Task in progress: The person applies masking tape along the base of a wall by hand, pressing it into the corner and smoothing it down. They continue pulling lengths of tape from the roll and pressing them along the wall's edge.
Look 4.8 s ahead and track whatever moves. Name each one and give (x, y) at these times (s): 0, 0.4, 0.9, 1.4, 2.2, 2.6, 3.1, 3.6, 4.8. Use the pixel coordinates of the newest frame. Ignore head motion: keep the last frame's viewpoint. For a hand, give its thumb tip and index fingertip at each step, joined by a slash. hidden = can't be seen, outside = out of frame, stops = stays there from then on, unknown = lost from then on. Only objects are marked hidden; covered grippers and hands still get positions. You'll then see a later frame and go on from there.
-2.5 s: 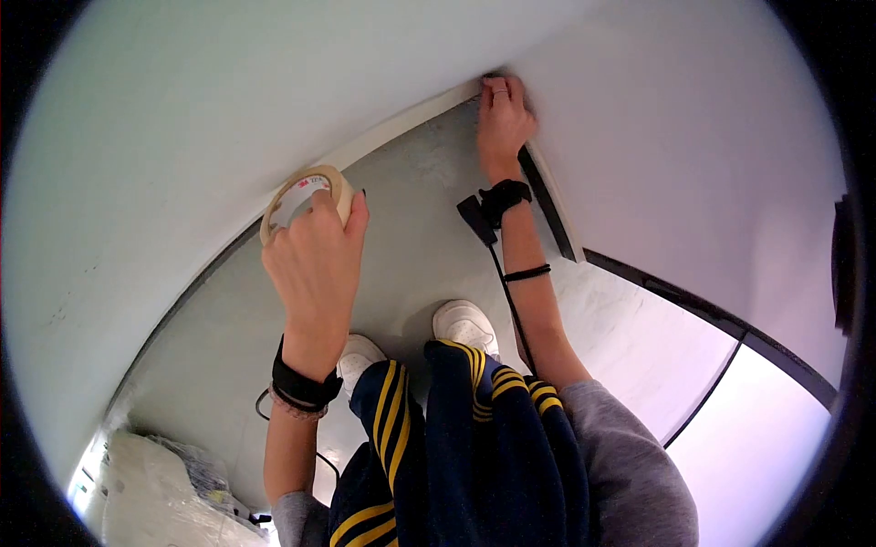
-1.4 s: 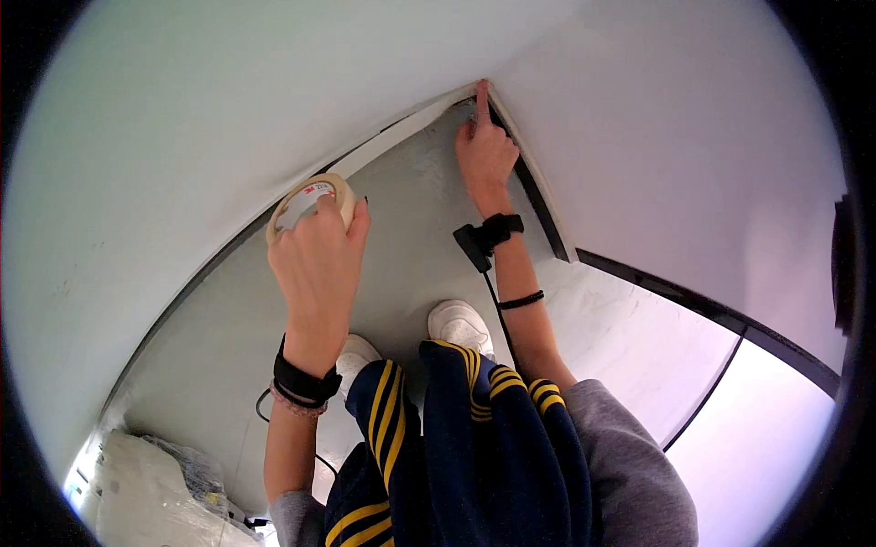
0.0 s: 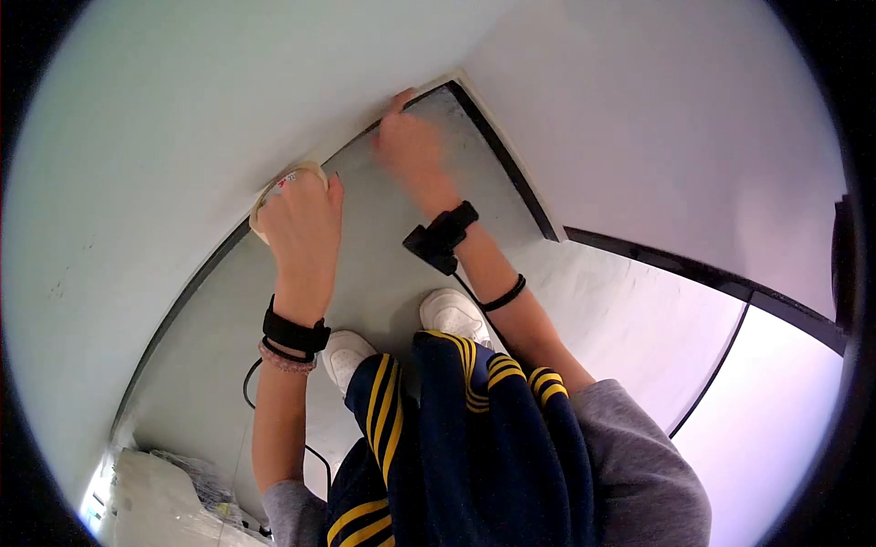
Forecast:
roll of beige masking tape: (289, 191) (319, 175) (345, 180) (323, 168) (324, 183) (313, 177) (307, 185) (300, 198) (291, 207)
left hand: (334, 173)/(310, 196) (353, 167)/(326, 179) (363, 170)/(335, 185) (344, 160)/(320, 178) (358, 179)/(320, 188) (344, 170)/(317, 185) (340, 174)/(314, 187) (334, 190)/(304, 191) (325, 196)/(301, 215)
right hand: (383, 133)/(415, 87) (347, 169)/(382, 115) (394, 122)/(381, 129) (392, 111)/(387, 115) (419, 99)/(412, 105) (415, 101)/(407, 105) (413, 103)/(404, 106) (437, 94)/(434, 98) (445, 89)/(440, 103)

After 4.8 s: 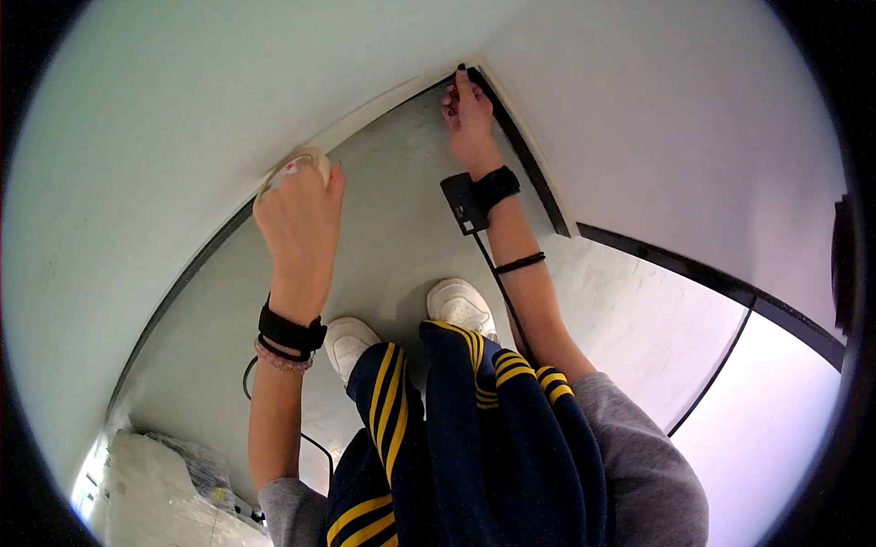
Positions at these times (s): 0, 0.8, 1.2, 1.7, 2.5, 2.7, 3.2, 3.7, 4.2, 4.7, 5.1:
roll of beige masking tape: (297, 172) (297, 165) (292, 169) (303, 159) (342, 155) (349, 158) (369, 184) (381, 190) (328, 209) (360, 235) (360, 231)
left hand: (334, 163)/(307, 181) (333, 156)/(310, 172) (329, 160)/(306, 175) (338, 151)/(316, 165) (380, 148)/(356, 163) (383, 152)/(360, 163) (370, 214)/(370, 194) (393, 218)/(391, 195) (366, 219)/(343, 224) (349, 261)/(346, 251) (375, 262)/(368, 246)
right hand: (460, 68)/(455, 83) (450, 88)/(470, 67) (438, 98)/(473, 62) (419, 105)/(446, 64) (384, 151)/(412, 102) (371, 167)/(405, 114) (377, 175)/(404, 116) (393, 175)/(417, 121) (406, 175)/(417, 126) stops

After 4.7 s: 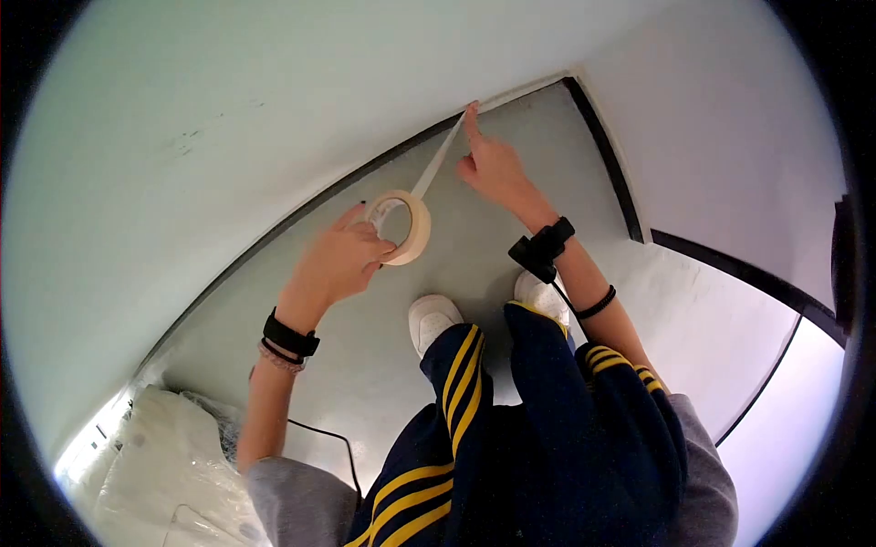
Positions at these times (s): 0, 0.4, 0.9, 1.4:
roll of beige masking tape: (397, 227) (393, 226) (291, 238) (336, 296)
left hand: (382, 256)/(379, 244) (409, 263)/(403, 244) (332, 227)/(312, 220) (333, 318)/(321, 310)

